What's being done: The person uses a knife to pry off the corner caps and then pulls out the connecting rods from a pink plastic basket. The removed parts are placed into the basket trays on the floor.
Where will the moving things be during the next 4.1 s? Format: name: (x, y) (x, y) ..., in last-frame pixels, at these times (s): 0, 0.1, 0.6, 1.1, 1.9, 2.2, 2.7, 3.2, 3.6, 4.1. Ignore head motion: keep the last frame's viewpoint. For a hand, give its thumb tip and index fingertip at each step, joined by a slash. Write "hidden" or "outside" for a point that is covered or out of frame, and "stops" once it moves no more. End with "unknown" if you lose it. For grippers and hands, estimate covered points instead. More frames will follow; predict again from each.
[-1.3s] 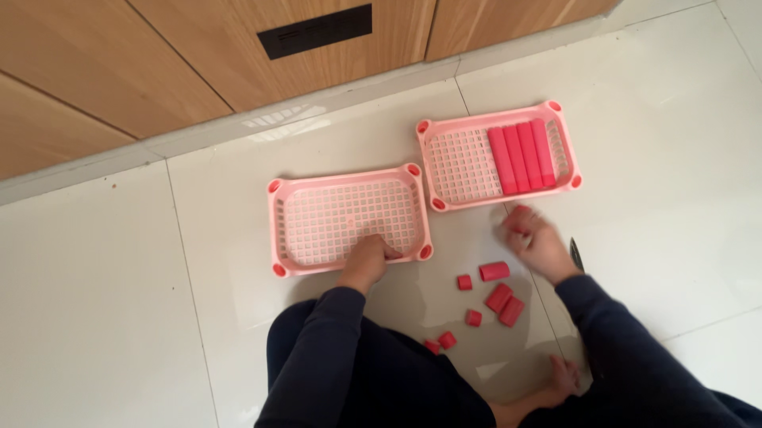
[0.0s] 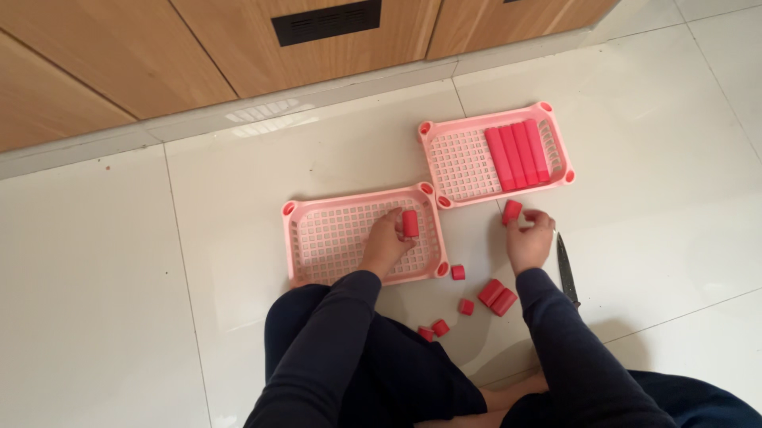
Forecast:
short red tube: (410, 222) (413, 221) (419, 210) (421, 221) (421, 221) (421, 221) (421, 221) (421, 221) (415, 219) (418, 215)
short red tube: (511, 213) (512, 213) (481, 225) (391, 213) (406, 217) stops
short red tube: (491, 291) (491, 291) (491, 291) (491, 291) (501, 291) (500, 288) (411, 238) (390, 219) stops
short red tube: (504, 302) (504, 302) (504, 302) (504, 302) (512, 298) (509, 296) (475, 287) (507, 294) (502, 295) (430, 260)
left hand: (412, 242)/(401, 209) (417, 236)/(406, 205) (421, 226)/(415, 194) (392, 217)/(387, 217) (397, 213)/(392, 219) (430, 247)/(426, 239) (421, 236)/(404, 222) (403, 228)/(385, 202) (425, 234)/(399, 202) (434, 274)/(432, 250)
right hand: (513, 219)/(525, 215) (502, 221)/(527, 220) (484, 238)/(484, 225) (476, 239)/(480, 226) (487, 297)/(516, 289) (485, 291)/(499, 284) (462, 283)/(469, 272) (500, 298)/(507, 276) (501, 302)/(515, 281) (446, 262)/(450, 235)

